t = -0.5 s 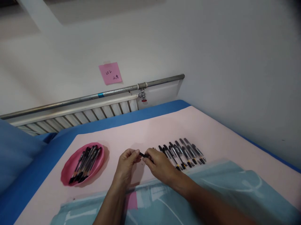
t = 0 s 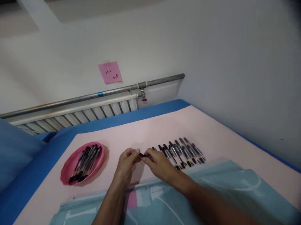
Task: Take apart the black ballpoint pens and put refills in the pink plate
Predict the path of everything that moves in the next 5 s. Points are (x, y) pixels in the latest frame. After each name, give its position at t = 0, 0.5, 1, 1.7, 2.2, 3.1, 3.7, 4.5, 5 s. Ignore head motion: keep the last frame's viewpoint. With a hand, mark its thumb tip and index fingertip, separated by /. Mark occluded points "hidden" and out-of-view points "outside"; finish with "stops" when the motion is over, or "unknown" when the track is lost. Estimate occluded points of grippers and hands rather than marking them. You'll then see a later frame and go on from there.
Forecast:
black ballpoint pen: (147, 156) (147, 155) (149, 159) (163, 143) (149, 153) (148, 156) (146, 156) (87, 145) (88, 156)
black pen cap: hidden hidden hidden (148, 153) (131, 149) (140, 151) (140, 153) (85, 138) (92, 150)
left hand: (139, 149)/(138, 154) (140, 150)/(139, 154) (140, 150)/(142, 149) (150, 155)/(151, 157) (133, 150)/(131, 151) (142, 153)/(140, 154) (143, 155)/(141, 155) (89, 144)/(88, 140) (91, 154)/(89, 153)
right hand: (144, 157)/(146, 161) (144, 157)/(146, 160) (146, 153)/(148, 155) (158, 137)/(160, 139) (147, 153)/(147, 156) (144, 157)/(140, 155) (145, 158)/(143, 159) (142, 157)/(140, 152) (158, 141)/(155, 139)

